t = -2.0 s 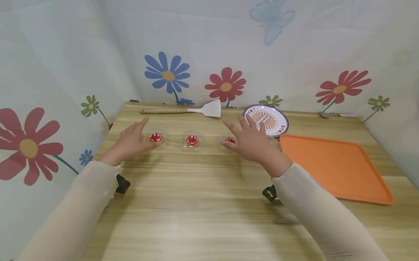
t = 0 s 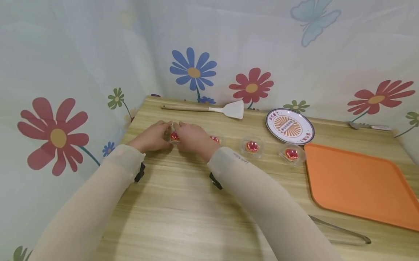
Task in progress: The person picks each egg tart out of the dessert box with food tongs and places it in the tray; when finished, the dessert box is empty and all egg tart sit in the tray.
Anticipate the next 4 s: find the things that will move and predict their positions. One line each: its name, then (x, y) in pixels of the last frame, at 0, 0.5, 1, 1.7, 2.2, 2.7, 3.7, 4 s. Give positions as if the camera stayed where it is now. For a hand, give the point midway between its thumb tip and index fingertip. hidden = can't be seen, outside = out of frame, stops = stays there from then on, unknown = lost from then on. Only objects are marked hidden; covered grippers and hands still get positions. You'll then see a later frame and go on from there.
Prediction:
clear plastic dome lid: (174, 134) (176, 133) (175, 127) (172, 136) (168, 155) (164, 168) (163, 172) (163, 172)
left hand: (169, 133) (169, 132) (168, 123) (164, 124) (159, 145) (157, 155) (158, 149) (164, 142)
right hand: (174, 133) (172, 132) (172, 124) (173, 127) (175, 146) (172, 158) (172, 157) (174, 147)

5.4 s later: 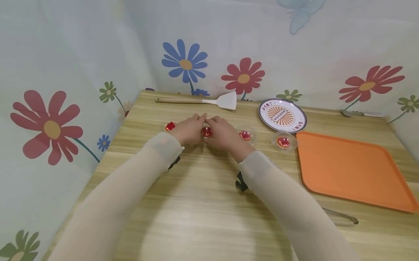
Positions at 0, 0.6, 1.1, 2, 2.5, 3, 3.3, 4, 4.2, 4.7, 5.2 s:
clear plastic dome lid: (207, 131) (207, 131) (207, 131) (207, 131) (208, 123) (207, 118) (207, 124) (207, 149) (207, 155) (205, 160) (205, 162)
left hand: (201, 126) (200, 131) (199, 131) (199, 134) (203, 122) (204, 111) (201, 113) (196, 137) (197, 145) (195, 151) (194, 153)
right hand: (201, 131) (203, 130) (203, 132) (203, 130) (202, 123) (204, 114) (208, 113) (210, 136) (209, 143) (208, 150) (207, 151)

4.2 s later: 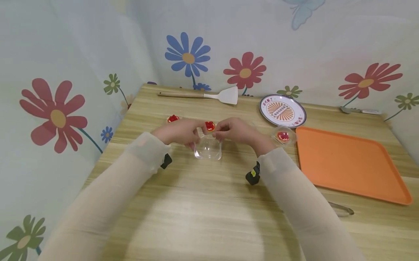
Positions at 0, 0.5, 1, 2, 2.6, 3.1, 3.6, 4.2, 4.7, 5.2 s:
clear plastic dome lid: (208, 148) (207, 153) (206, 156) (210, 160) stops
left hand: (199, 138) (197, 144) (196, 146) (212, 120) (235, 121) (239, 128) (238, 130) stops
right hand: (211, 137) (210, 143) (209, 145) (215, 127) (238, 127) (241, 129) stops

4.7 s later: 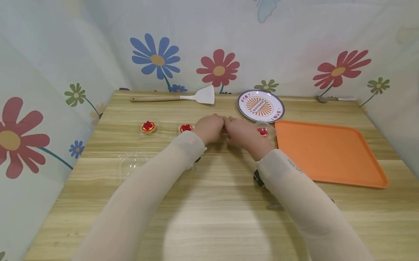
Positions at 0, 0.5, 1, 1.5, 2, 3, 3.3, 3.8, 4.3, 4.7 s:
clear plastic dome lid: (224, 128) (224, 128) (224, 128) (224, 128) (224, 126) (229, 127) (231, 143) (227, 158) (228, 163) (228, 163)
left hand: (218, 130) (218, 133) (220, 134) (217, 134) (219, 132) (224, 119) (221, 133) (215, 147) (214, 153) (217, 149)
right hand: (221, 128) (221, 129) (221, 128) (220, 127) (218, 125) (229, 121) (230, 130) (228, 147) stops

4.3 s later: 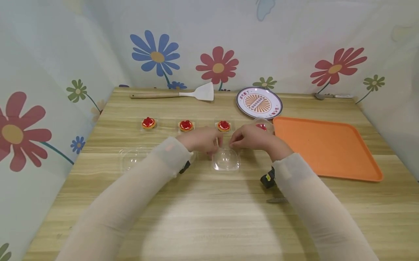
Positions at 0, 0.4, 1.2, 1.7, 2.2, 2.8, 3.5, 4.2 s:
left hand: (213, 149) (216, 144) (244, 126) (253, 127) (253, 127) (253, 124) (253, 130) (251, 129)
right hand: (226, 147) (227, 145) (252, 125) (256, 127) (257, 127) (258, 130) (261, 132) (257, 126)

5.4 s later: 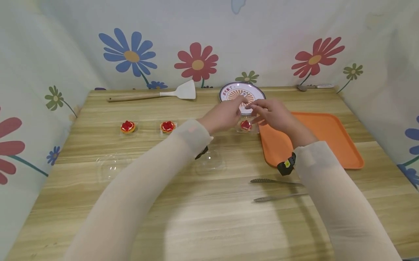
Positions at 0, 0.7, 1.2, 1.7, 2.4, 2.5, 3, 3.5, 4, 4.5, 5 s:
clear plastic dome lid: (247, 120) (249, 145) (249, 150) (249, 151) (249, 151) (249, 151) (249, 151) (249, 151) (249, 151) (249, 151) hidden
metal food tongs: (288, 189) (288, 189) (288, 189) (288, 189) (288, 189) (288, 189) (288, 189) (285, 191) (283, 187) (238, 139) (165, 113)
left hand: (239, 110) (237, 134) (236, 138) (235, 136) (172, 106) (156, 105) (123, 121) (126, 124) stops
right hand: (244, 109) (246, 134) (246, 138) (245, 136) (256, 166) (259, 174) (266, 193) (274, 190) (273, 188) (232, 143) (163, 119)

